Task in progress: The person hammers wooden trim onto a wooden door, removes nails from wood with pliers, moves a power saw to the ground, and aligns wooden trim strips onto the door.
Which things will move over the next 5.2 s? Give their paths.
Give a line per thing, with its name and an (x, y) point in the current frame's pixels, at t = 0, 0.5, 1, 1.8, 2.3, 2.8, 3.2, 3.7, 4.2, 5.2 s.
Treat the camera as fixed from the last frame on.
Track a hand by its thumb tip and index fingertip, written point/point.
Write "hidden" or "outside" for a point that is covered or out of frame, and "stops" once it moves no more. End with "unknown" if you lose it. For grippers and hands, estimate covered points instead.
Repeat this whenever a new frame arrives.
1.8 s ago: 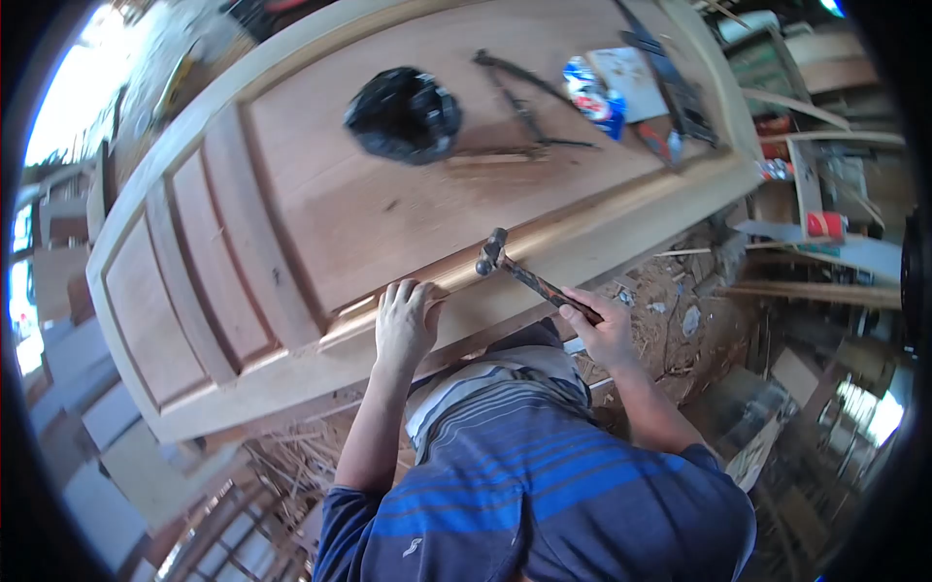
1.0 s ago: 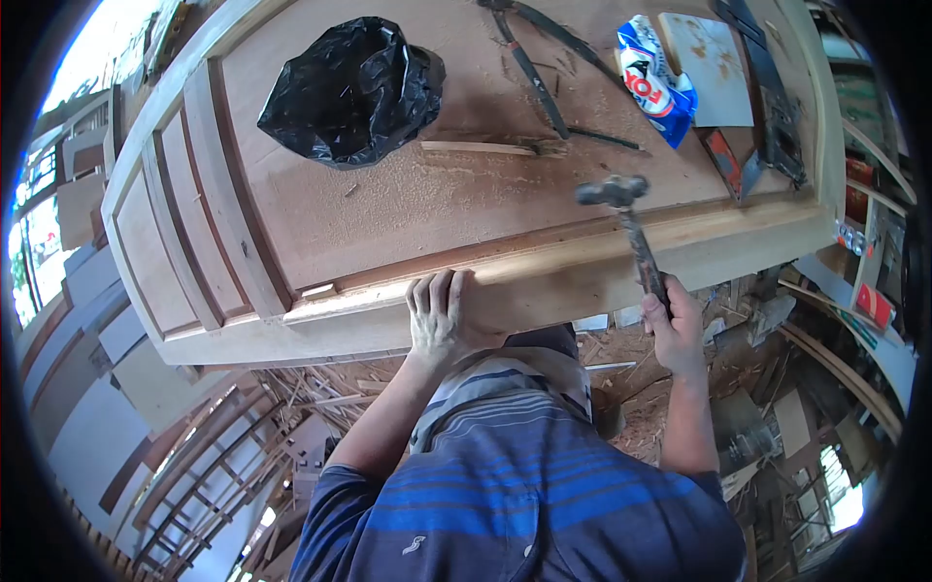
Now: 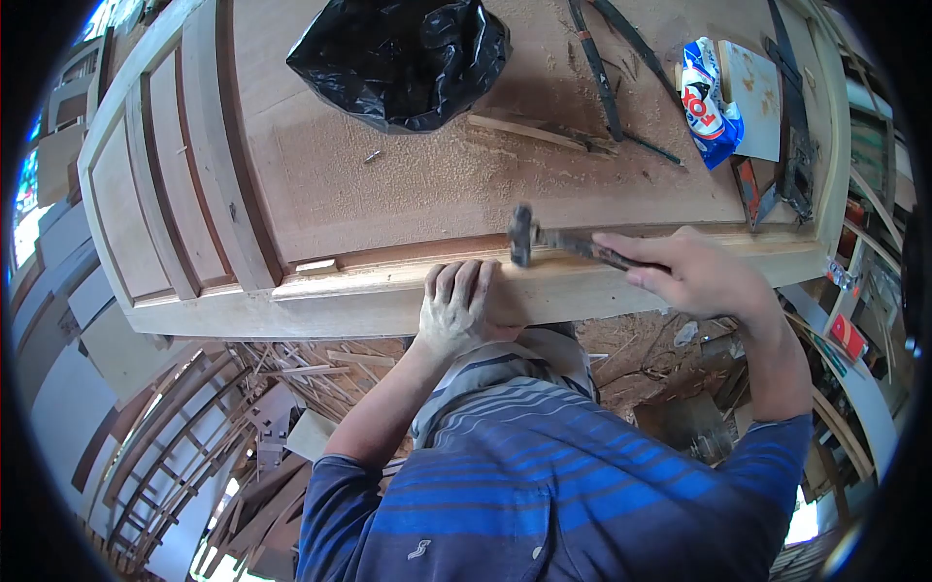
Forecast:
ball-peen hammer: (577, 247) (619, 221) (718, 254) (722, 283) (673, 324) (687, 289) (685, 278) (681, 279) (628, 240) (610, 204)
left hand: (513, 329)/(494, 261) (522, 327)/(495, 261) (603, 314)/(616, 253) (508, 307)/(480, 269) (497, 312)/(458, 291) (508, 309)/(479, 291) (527, 312)/(498, 302) (340, 244)/(327, 254) (359, 238)/(351, 242) (453, 185)/(445, 168)
right hand: (636, 267)/(604, 228) (681, 271)/(656, 222) (745, 307)/(744, 260) (724, 340)/(735, 298) (656, 380)/(677, 341) (682, 349)/(695, 310) (680, 332)/(682, 323) (668, 330)/(670, 321) (653, 296)/(664, 270) (668, 233)/(673, 206)

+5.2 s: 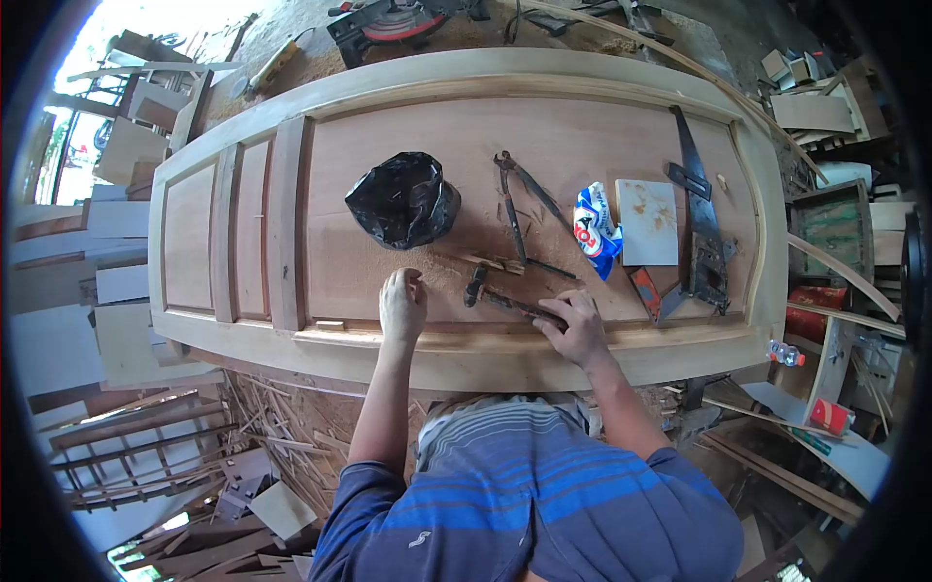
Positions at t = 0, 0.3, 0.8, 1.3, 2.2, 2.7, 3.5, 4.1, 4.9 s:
long dark pincer pliers: (521, 195) (521, 195) (554, 188) (537, 275) (510, 335) (504, 329) (503, 314) (505, 302) (512, 301)
small metal nail: hidden hidden hidden (494, 216) (450, 301) (450, 304) (468, 295) (474, 275) (473, 262)
left hand: (420, 284)/(416, 274) (485, 258)/(482, 251) (519, 216)/(521, 209) (489, 216)/(490, 198) (432, 302)/(448, 296) (433, 300)/(448, 297) (458, 292)/(465, 290) (465, 267)/(477, 271) (461, 258)/(478, 259)
right hand: (545, 318)/(546, 299) (523, 233)/(548, 195) (553, 216)/(554, 212) (539, 307)/(534, 298) (510, 386)/(506, 365) (502, 383)/(498, 359) (489, 356)/(509, 356) (507, 340)/(519, 338) (508, 331)/(521, 344)

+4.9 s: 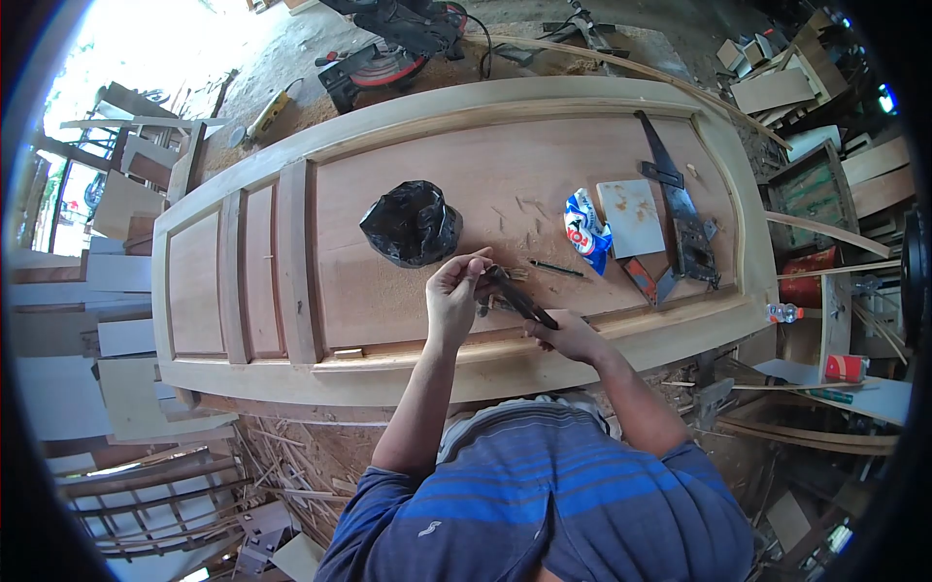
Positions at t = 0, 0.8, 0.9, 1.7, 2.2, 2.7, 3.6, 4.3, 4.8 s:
long dark pincer pliers: (521, 301) (533, 287) (544, 284) (561, 284) (524, 303) (518, 319) (514, 325) (554, 317) (574, 303)
small metal nail: (485, 262) (455, 262) hidden hidden hidden hidden hidden hidden hidden
small metal nail: hidden hidden hidden hidden (480, 250) (481, 280) (477, 297) (433, 278) hidden
left hand: (475, 259)/(489, 260) (453, 260)/(455, 264) (444, 278)/(436, 281) (499, 223)/(495, 225) (477, 251)/(478, 237) (471, 283)/(471, 267) (469, 295)/(470, 286) (436, 284)/(431, 284) (497, 214)/(497, 207)
right hand: (524, 325)/(536, 339) (531, 312)/(544, 327) (544, 306)/(547, 323) (559, 302)/(558, 318) (530, 323)/(528, 304) (528, 346)/(521, 319) (517, 363)/(530, 363) (545, 347)/(557, 363) (567, 323)/(564, 339)

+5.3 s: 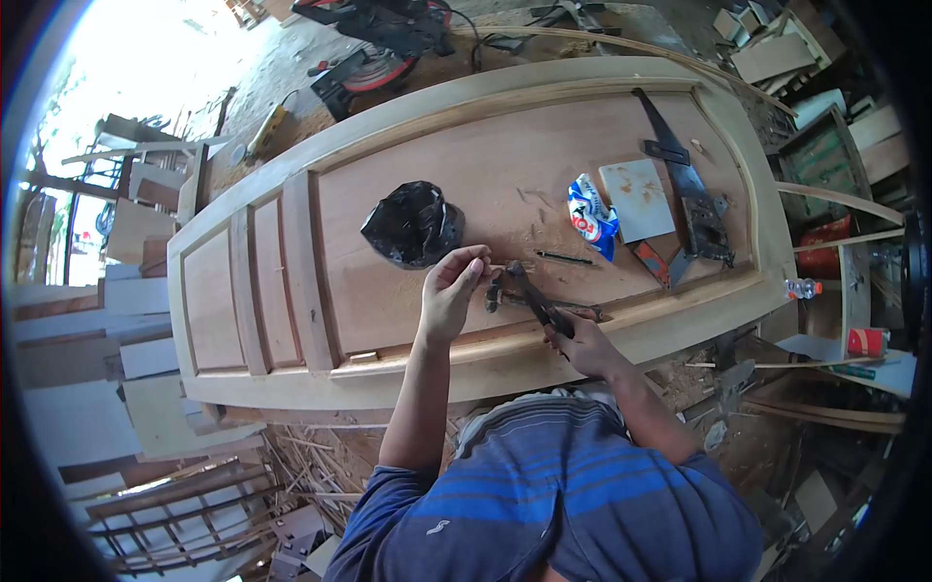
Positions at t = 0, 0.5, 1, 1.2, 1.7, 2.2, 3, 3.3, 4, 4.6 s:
long dark pincer pliers: (540, 304) (527, 334) (535, 337) (532, 340) (529, 339) (536, 328) (583, 300) (562, 300) (549, 321) (554, 327)
small metal nail: (488, 263) (488, 299) (494, 305) (496, 310) (496, 308) (447, 281) hidden hidden hidden hidden
small metal nail: hidden hidden hidden hidden hidden hidden hidden (526, 236) (519, 279) (531, 286)
left hand: (476, 260)/(485, 250) (477, 295)/(487, 297) (487, 300)/(494, 303) (492, 306)/(499, 310) (490, 305)/(496, 306) (466, 290)/(462, 291) (530, 232)/(524, 225) (525, 238)/(522, 228) (510, 277)/(507, 267) (522, 286)/(520, 275)
right hand: (546, 330)/(542, 317) (539, 363)/(532, 344) (542, 365)/(548, 366) (534, 375)/(547, 376) (541, 374)/(555, 380) (530, 357)/(546, 371) (582, 320)/(576, 318) (567, 328)/(558, 328) (556, 348)/(555, 346) (542, 366)/(560, 372)

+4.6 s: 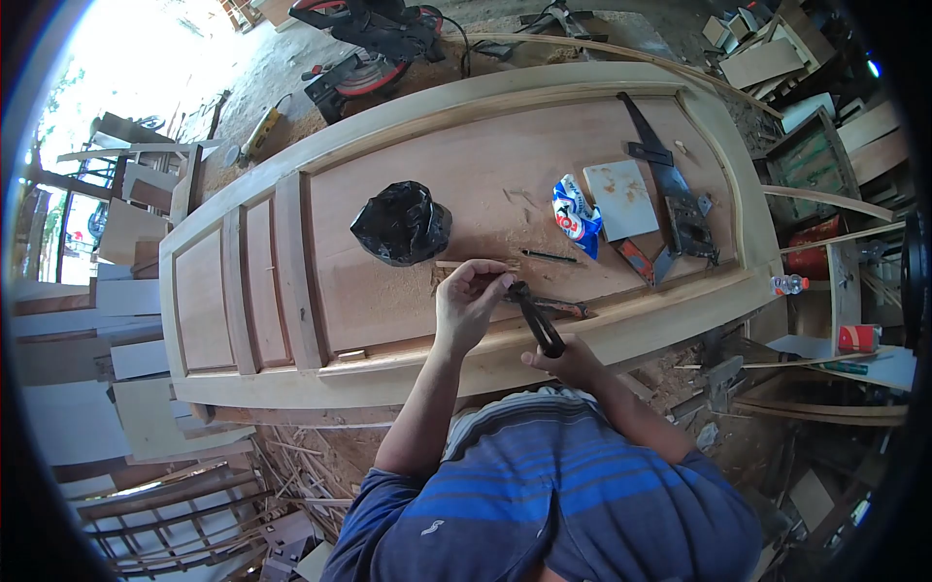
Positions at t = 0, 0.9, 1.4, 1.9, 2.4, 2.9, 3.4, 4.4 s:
long dark pincer pliers: (539, 322) (550, 316) (572, 297) (562, 284) (537, 314) (547, 326) (545, 326) (561, 309)
small metal nail: (514, 278) (441, 282) hidden hidden hidden hidden hidden hidden
small metal nail: hidden hidden hidden (510, 210) (512, 272) (516, 290) (517, 289) (448, 278)
left hand: (506, 278)/(504, 268) (448, 290)/(440, 287) (504, 199)/(497, 199) (514, 217)/(507, 203) (505, 272)/(504, 259) (508, 290)/(508, 280) (512, 289)/(511, 277) (453, 278)/(449, 270)
right hand: (527, 359)/(545, 366) (538, 344)/(550, 358) (569, 315)/(565, 337) (564, 306)/(563, 321) (546, 340)/(542, 327) (552, 353)/(551, 336) (542, 357)/(552, 364) (553, 331)/(558, 351)

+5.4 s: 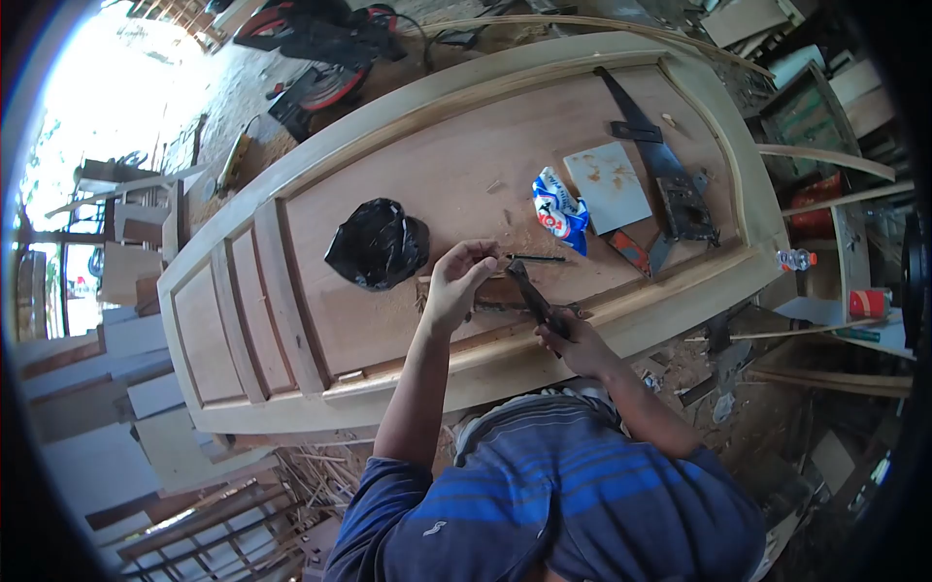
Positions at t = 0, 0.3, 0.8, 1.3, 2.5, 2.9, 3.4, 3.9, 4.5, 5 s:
long dark pincer pliers: (537, 303) (516, 329) (525, 344) (519, 345) (562, 304) (563, 299) (523, 323) (524, 344) stops
small metal nail: (499, 259) (472, 299) (475, 320) (479, 319) hidden hidden hidden hidden hidden hidden
small metal nail: hidden hidden hidden hidden hidden (496, 217) (484, 294) (482, 320) (483, 321) (459, 296)
left hand: (491, 256)/(495, 248) (459, 297)/(470, 291) (463, 319)/(472, 312) (470, 319)/(478, 314) (502, 230)/(497, 228) (500, 218)/(494, 214) (470, 295)/(476, 290) (470, 320)/(481, 318) (472, 322)/(482, 321) (455, 301)/(464, 292)
right hand: (540, 330)/(538, 320) (520, 360)/(520, 334) (527, 373)/(530, 366) (507, 387)/(531, 393) (559, 327)/(557, 342) (560, 322)/(556, 334) (529, 348)/(527, 340) (531, 372)/(526, 352) (533, 374)/(526, 354) (537, 370)/(534, 350)

